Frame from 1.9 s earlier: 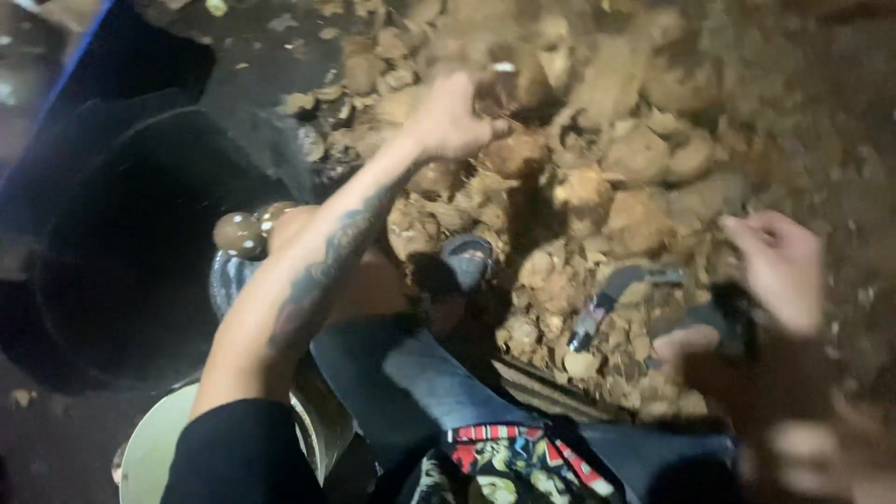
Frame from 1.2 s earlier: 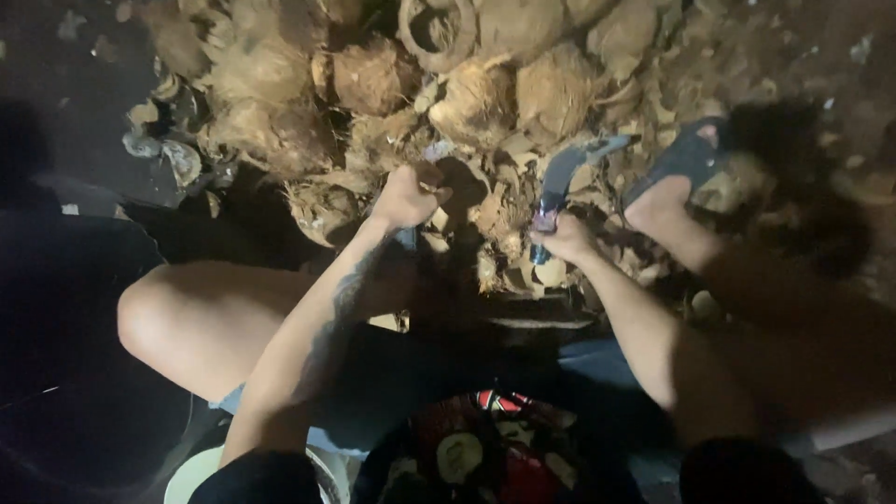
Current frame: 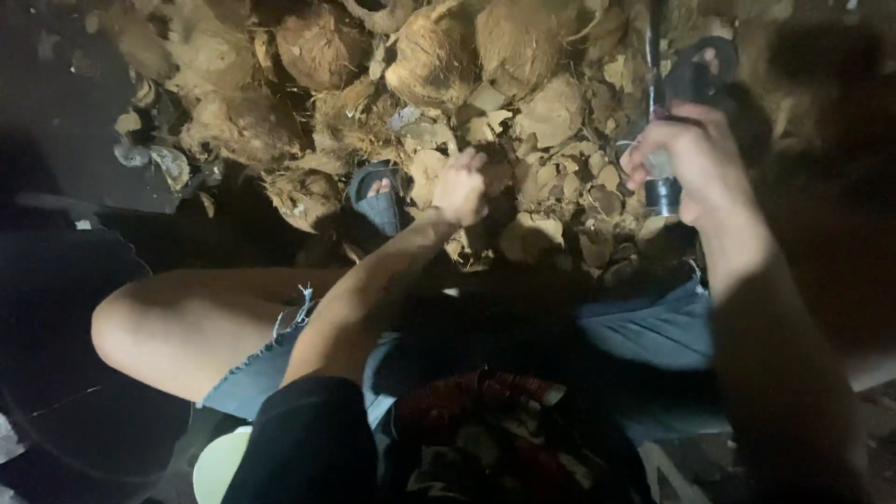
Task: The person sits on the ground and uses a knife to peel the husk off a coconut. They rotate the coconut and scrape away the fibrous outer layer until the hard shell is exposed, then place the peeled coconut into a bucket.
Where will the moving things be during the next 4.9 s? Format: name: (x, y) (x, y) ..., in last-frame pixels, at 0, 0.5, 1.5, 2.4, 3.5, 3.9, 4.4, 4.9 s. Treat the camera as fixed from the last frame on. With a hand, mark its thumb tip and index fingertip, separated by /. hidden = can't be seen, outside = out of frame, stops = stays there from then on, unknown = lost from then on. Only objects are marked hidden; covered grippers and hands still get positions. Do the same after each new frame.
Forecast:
curved knife with dark handle: (657, 98) (550, 147) (480, 205) (287, 481) outside (384, 281) (438, 177) (413, 177)
brown fibrous coconut: hidden (456, 215) (461, 183) (392, 152) (397, 144) (373, 136) (428, 172) (449, 203)
left hand: (482, 201)/(475, 192) (428, 186)/(441, 118) (420, 129)/(433, 113) (335, 134)/(372, 123) (336, 137)/(371, 121) (302, 136)/(335, 114) (355, 142)/(392, 131) (376, 188)/(411, 131)
right hand: (634, 148)/(638, 133) (540, 181)/(530, 180) (506, 175)/(496, 182) (513, 285)/(505, 292) (507, 313)/(511, 313) (502, 267)/(511, 294) (508, 199)/(534, 195) (519, 149)/(521, 150)

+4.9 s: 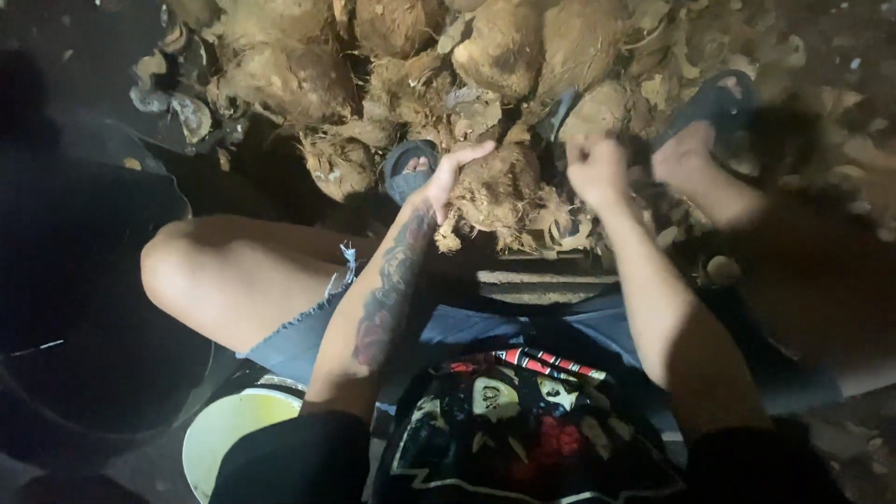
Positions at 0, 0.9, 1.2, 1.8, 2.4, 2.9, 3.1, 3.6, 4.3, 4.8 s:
brown fibrous coconut: (496, 188) (502, 198) (501, 199) (512, 204) (511, 190) (534, 190) (530, 186) (504, 179) (512, 186) (506, 169)
tuft of coconut husk fibers: hidden hidden (521, 168) (713, 101) (573, 160) (668, 104) (719, 99) (651, 112) (575, 127) (624, 100)
left hand: (431, 161)/(465, 115) (482, 212)/(499, 138) (441, 224)/(499, 145) (505, 165)/(531, 132) (502, 128)/(515, 130) (537, 195)/(551, 128) (524, 197)/(547, 131) (496, 128)/(489, 113) (517, 167)/(523, 124) (476, 135)/(485, 108)
right hand: (567, 147)/(567, 148) (546, 183)/(518, 153) (534, 176)/(520, 168) (687, 100)/(698, 94) (530, 144)/(533, 152) (674, 67)/(644, 141) (717, 105)/(688, 102) (526, 173)/(523, 150) (549, 142)/(554, 123) (609, 126)/(619, 114)

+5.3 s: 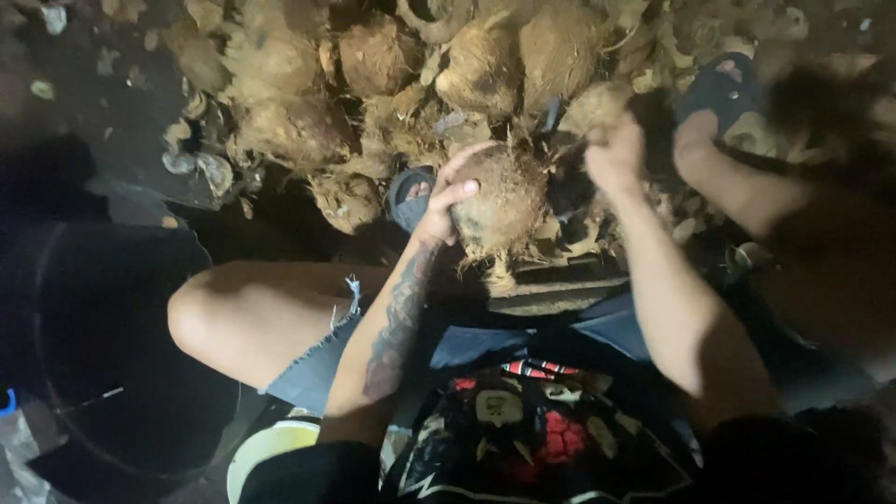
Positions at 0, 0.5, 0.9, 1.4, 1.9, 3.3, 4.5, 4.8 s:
brown fibrous coconut: (500, 199) (494, 199) (493, 194) (497, 189) (491, 183) (478, 190) (494, 187) (495, 190)
tuft of coconut husk fibers: (598, 111) (571, 115) (529, 161) (537, 125) (550, 131) (598, 97) (804, 71) (851, 66)
left hand: (469, 175)/(482, 131) (470, 172)/(486, 133) (469, 166)/(496, 166) (476, 139)/(494, 146) (474, 147)/(495, 144) (441, 160)/(471, 141) (470, 192)/(470, 159) (468, 165)/(492, 167)
right hand: (589, 127)/(589, 117) (569, 147)/(571, 127) (538, 176)/(528, 145) (527, 155)/(537, 140) (511, 160)/(544, 132) (589, 124)/(596, 100) (786, 46)/(775, 23) (827, 79)/(868, 52)

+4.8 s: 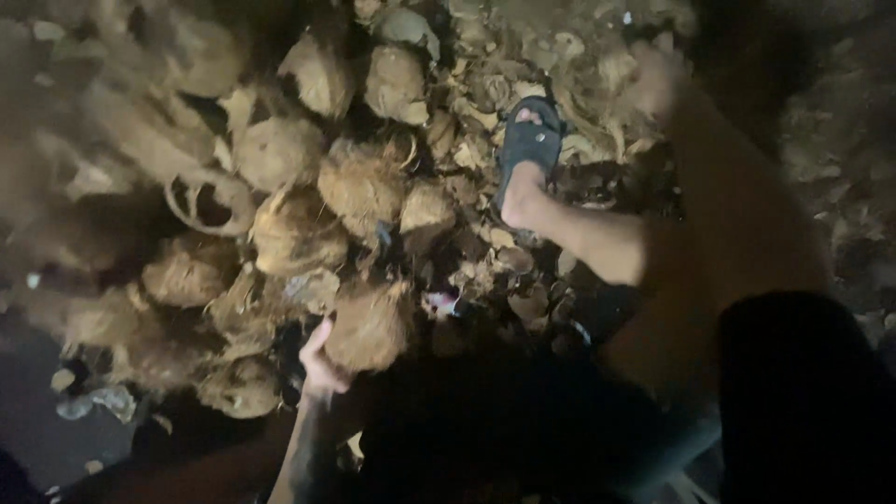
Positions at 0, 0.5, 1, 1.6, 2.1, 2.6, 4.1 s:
curved knife with dark handle: (403, 276) (403, 276) (429, 282) (419, 260) (495, 488) (417, 367) (407, 337)
brown fibrous coconut: (368, 326) (364, 322) (328, 321) (286, 336) (310, 341) (305, 345) (313, 332)
left hand: (329, 320)/(357, 304) (335, 327)/(345, 304) (269, 319)/(314, 290) (221, 350)/(263, 306) (260, 348)/(297, 314) (246, 350)/(267, 308) (264, 337)/(273, 299)
right hand: (610, 96)/(631, 60) (615, 106)/(617, 73) (412, 312)/(429, 299) (422, 306)/(429, 287) outside (410, 455)/(404, 455) (437, 391)/(439, 390)

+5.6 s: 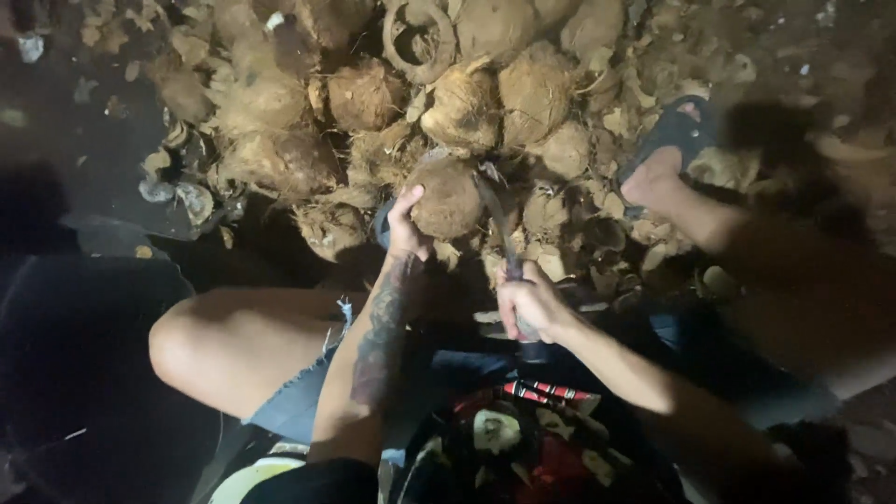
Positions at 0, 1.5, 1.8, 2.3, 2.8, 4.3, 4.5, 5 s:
curved knife with dark handle: (507, 252) (501, 249) (548, 240) (521, 231) (499, 258) (562, 201) (706, 403) (590, 216)
brown fibrous coconut: (445, 199) (443, 207) (454, 212) (427, 200) (445, 214) (433, 201) (442, 209) (443, 201)
left hand: (419, 186)/(422, 164) (407, 186)/(427, 178) (417, 181)/(440, 179) (379, 178)/(410, 172) (399, 182)/(421, 181) (378, 176)/(423, 151) (415, 175)/(445, 175) (404, 173)/(439, 170)
right hand: (502, 298)/(505, 291) (507, 293)/(516, 296) (523, 320)/(536, 325) (523, 287)/(531, 296) (515, 309)/(521, 313) (538, 290)/(540, 295) (547, 341)/(561, 350) (536, 302)/(548, 317)

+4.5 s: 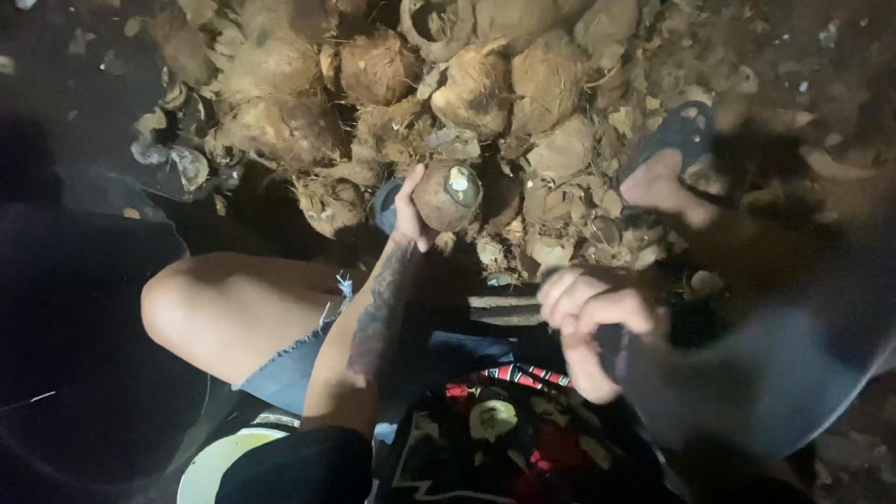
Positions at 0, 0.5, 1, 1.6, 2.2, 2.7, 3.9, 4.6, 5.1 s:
curved knife with dark handle: (707, 385) (602, 203) (529, 222) (525, 232) (508, 244) (493, 227) (544, 239) (510, 225) (512, 235)
left hand: (423, 160)/(452, 163) (413, 156)/(446, 157) (413, 161)/(443, 160) (398, 163)/(434, 159) (409, 164)/(432, 169) (404, 159)/(430, 160) (377, 153)/(424, 131) (410, 164)/(435, 157) (405, 161)/(439, 160)
right hand: (554, 323)/(567, 332) (542, 286)/(554, 300) (528, 277)/(534, 281) (524, 274)/(530, 277) (510, 281)/(517, 289) (505, 278)/(515, 291) (520, 293)/(530, 300) (510, 276)/(518, 281) (518, 274)/(523, 283)

